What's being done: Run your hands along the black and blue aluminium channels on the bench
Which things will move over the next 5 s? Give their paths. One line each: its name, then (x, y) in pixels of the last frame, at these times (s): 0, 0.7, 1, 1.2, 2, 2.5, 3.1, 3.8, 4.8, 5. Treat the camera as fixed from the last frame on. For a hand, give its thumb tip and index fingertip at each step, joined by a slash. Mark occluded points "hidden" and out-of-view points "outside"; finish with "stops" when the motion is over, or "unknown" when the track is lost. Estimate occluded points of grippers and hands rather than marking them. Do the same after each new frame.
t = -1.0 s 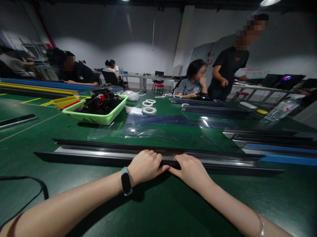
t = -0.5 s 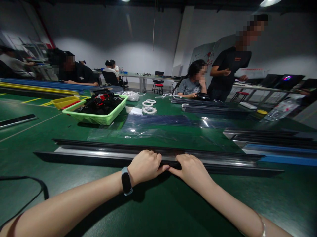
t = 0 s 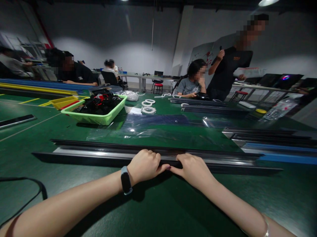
long black aluminium channel with silver inside: (157, 158) (150, 158) (150, 158) (149, 157) (143, 157) stops
right hand: (171, 166)/(179, 163) (170, 168)/(176, 163) (169, 168)/(177, 164) (168, 168)/(177, 165) (170, 166)/(178, 164) (169, 167)/(176, 164) (169, 167)/(176, 164) (169, 167)/(176, 164) (168, 167)/(171, 158) (168, 167)/(171, 159)

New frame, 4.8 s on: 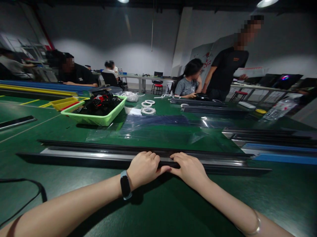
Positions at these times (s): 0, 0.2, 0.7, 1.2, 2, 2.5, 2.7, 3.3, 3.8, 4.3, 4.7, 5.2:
long black aluminium channel with silver inside: (145, 158) (144, 158) (145, 158) (145, 157) (139, 158) (139, 158) (139, 158) (139, 158) (139, 159) (138, 158) (141, 158) (135, 157)
left hand: (168, 168)/(156, 164) (168, 168)/(156, 164) (168, 167)/(156, 164) (167, 168)/(157, 164) (166, 165)/(154, 165) (167, 168)/(158, 165) (167, 167)/(158, 165) (167, 168)/(159, 165) (167, 167)/(159, 166) (167, 167)/(159, 165) (169, 168)/(163, 165) (166, 165)/(160, 165)
right hand: (168, 168)/(171, 159) (168, 168)/(171, 159) (171, 169)/(174, 164) (170, 168)/(174, 163) (171, 167)/(175, 164) (171, 169)/(175, 164) (171, 170)/(175, 164) (170, 168)/(176, 166) (170, 169)/(176, 166) (169, 169)/(177, 166) (171, 168)/(176, 165) (169, 167)/(177, 163)

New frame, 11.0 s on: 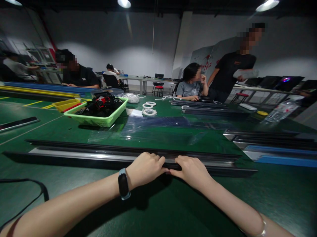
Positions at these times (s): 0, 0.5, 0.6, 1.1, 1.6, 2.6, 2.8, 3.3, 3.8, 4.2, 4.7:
left hand: (167, 171)/(160, 166) (169, 171)/(160, 166) (170, 171)/(160, 166) (169, 170)/(159, 166) (169, 171)/(159, 166) (169, 171)/(159, 166) (168, 171)/(159, 165) (168, 171)/(159, 165) (170, 179)/(174, 170) (167, 170)/(167, 161) (167, 171)/(163, 164)

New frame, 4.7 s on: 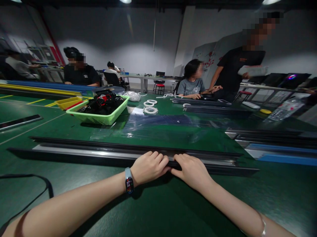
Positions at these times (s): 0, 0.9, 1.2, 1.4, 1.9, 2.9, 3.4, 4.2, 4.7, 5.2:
long black aluminium channel with silver inside: (133, 155) (129, 154) (128, 154) (127, 153) (124, 154) (124, 154) (124, 153) (125, 153) (123, 153) (121, 153)
left hand: (168, 168)/(165, 162) (169, 167)/(168, 162) (170, 169)/(171, 162) (171, 168)/(172, 159) (172, 168)/(163, 161) (171, 167)/(163, 163) (171, 167)/(163, 163) (171, 166)/(160, 164) stops

